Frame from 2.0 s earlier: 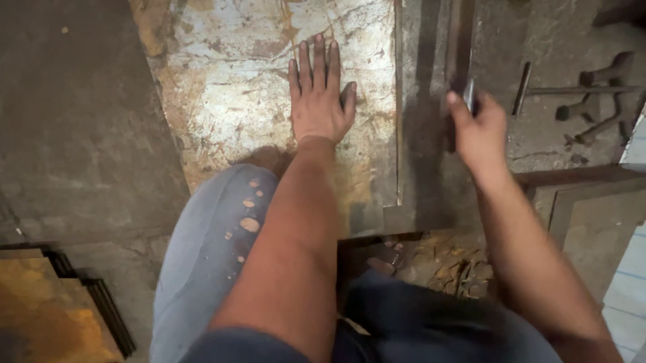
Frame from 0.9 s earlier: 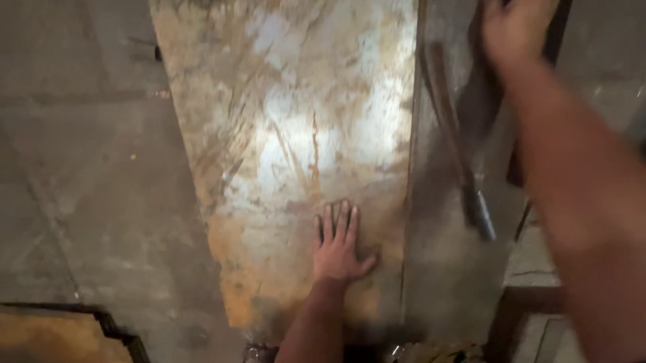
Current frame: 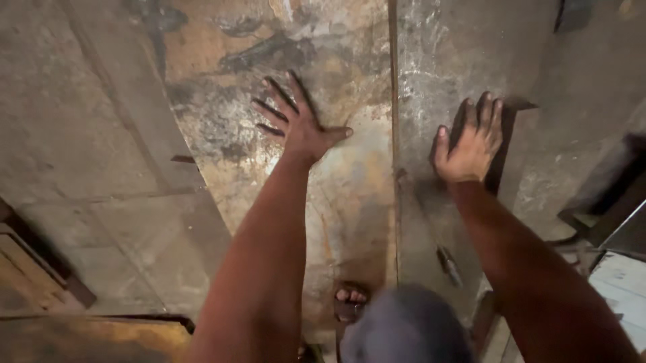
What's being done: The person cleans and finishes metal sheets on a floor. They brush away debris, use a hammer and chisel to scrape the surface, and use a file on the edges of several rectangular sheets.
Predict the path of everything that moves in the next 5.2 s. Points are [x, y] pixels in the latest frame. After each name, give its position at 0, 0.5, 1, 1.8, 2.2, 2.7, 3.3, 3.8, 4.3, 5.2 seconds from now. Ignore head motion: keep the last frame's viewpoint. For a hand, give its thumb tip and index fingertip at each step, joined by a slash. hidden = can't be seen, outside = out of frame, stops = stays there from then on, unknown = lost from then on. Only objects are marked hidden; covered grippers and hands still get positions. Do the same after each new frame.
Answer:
long curved flat metal bar tool: [426, 224] [426, 224] [440, 217] [411, 21] [393, 23] outside outside outside outside outside
left hand: [350, 139]/[285, 77] [355, 132]/[286, 76] [349, 113]/[279, 58] [347, 115]/[277, 46] [346, 116]/[278, 47] [347, 114]/[278, 45] [349, 118]/[284, 48] [349, 121]/[285, 51] [350, 122]/[287, 53] unknown
right hand: [440, 135]/[470, 107] [458, 159]/[475, 131] [454, 259]/[472, 245] [422, 117]/[440, 114] [418, 108]/[437, 103] [420, 66]/[450, 57] [406, 43]/[428, 37] [412, 11]/[432, 6] outside outside

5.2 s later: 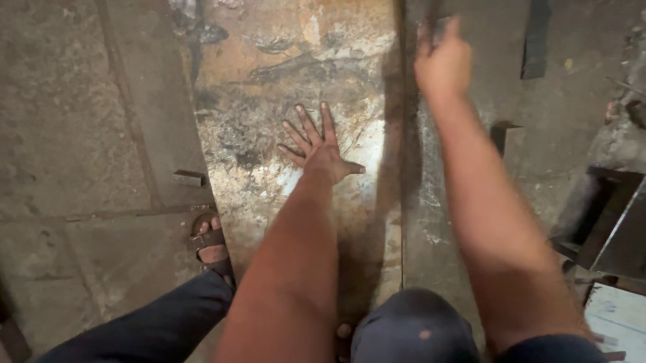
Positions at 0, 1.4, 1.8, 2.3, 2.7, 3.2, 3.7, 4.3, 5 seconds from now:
long curved flat metal bar tool: [434, 12] [442, 158] [438, 152] [430, 147] [425, 160] [432, 156] [429, 84] [448, 67] [449, 41]
right hand: [437, 25]/[465, 13] [425, 204]/[456, 191] [420, 207]/[449, 193] [411, 208]/[443, 193] [403, 214]/[438, 196] [404, 222]/[410, 227] [414, 172]/[408, 183] [411, 142]/[408, 149] [410, 136]/[414, 143]

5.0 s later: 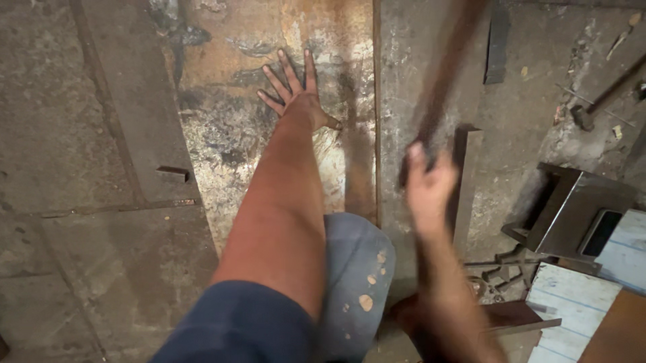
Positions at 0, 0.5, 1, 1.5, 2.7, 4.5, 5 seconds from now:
long curved flat metal bar tool: [446, 73] [384, 18] [437, 76] [374, 49] [388, 140] [334, 209] [574, 163]
left hand: [341, 126]/[303, 50] [340, 131]/[303, 55] [335, 124]/[293, 48] [334, 126]/[295, 50] [326, 146]/[284, 77] [262, 97]/[242, 81] [305, 201]/[273, 135]
right hand: [415, 151]/[415, 157] [381, 65]/[397, 76] [407, 159]/[409, 167] [374, 98]/[384, 110] [372, 200]/[372, 202] [329, 266]/[336, 258] [612, 184]/[570, 159]

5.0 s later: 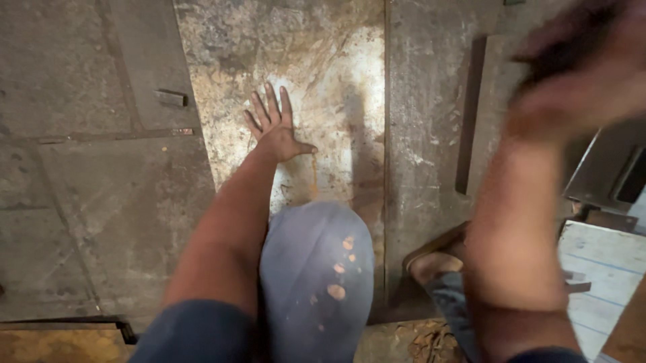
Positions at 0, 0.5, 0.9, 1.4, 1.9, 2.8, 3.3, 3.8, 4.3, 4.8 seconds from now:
long curved flat metal bar tool: [591, 30] [337, 145] [519, 96] [334, 131] [523, 122] [334, 181] [406, 112] [342, 191] [414, 102] [339, 205]
left hand: [316, 153]/[280, 87] [310, 160]/[282, 89] [307, 155]/[278, 83] [297, 167]/[288, 88] [301, 155]/[255, 95] [298, 182]/[245, 128] [297, 181]/[247, 125] [296, 177]/[232, 142] [304, 197]/[244, 162] [303, 200]/[246, 166]
right hand: [635, 41]/[586, 27] [346, 179]/[352, 178] [448, 136]/[468, 137] [356, 193]/[368, 193] [447, 165]/[445, 178] [382, 194]/[386, 196] [402, 162]/[409, 173] [373, 207]/[381, 218] [413, 133]/[426, 133] [359, 255]/[363, 241]

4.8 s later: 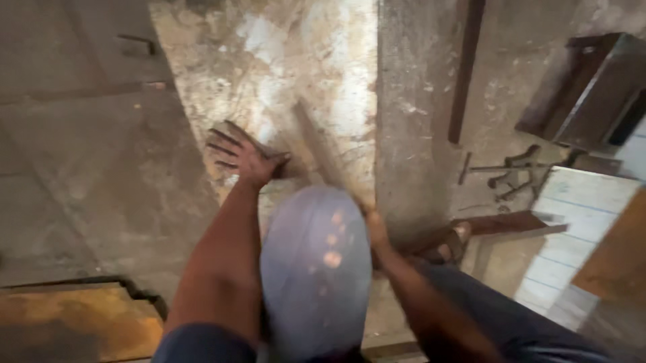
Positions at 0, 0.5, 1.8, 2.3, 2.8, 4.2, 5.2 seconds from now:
long curved flat metal bar tool: [328, 161] [399, 77] [306, 173] [522, 153] [332, 164] [480, 189] [369, 173]
left hand: [290, 157]/[225, 123] [281, 153]/[223, 119] [252, 126]/[228, 118] [249, 119]/[221, 112] [248, 115]/[221, 109] [246, 111]/[220, 104] [248, 108]/[219, 100]
right hand: [350, 211]/[354, 197] [394, 121]/[405, 123] [341, 199]/[353, 201] [442, 165]/[447, 161] [365, 209]/[365, 211] [397, 197]/[412, 191] [365, 230]/[368, 241]

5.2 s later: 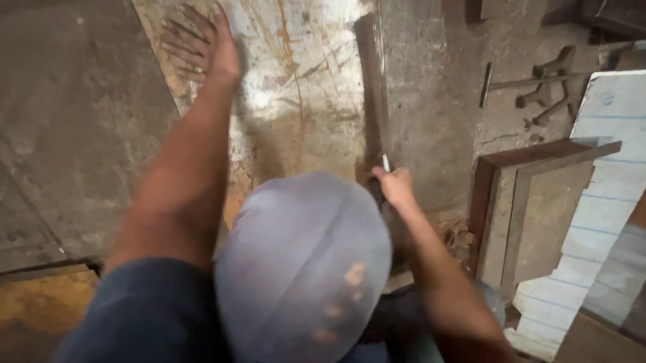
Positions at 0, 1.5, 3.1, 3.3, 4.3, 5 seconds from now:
long curved flat metal bar tool: [376, 101] [504, 170] [549, 306] [404, 178] [432, 195] [403, 199]
left hand: [220, 11]/[182, 9] [273, 163]/[263, 90] [321, 210]/[284, 150] [312, 223]/[269, 168] [308, 213]/[269, 158] [310, 217]/[269, 157]
right hand: [376, 168]/[380, 182] [419, 219]/[418, 217] [474, 299]/[480, 290] [400, 229]/[405, 225] [411, 258]/[412, 259] [400, 255]/[399, 260]

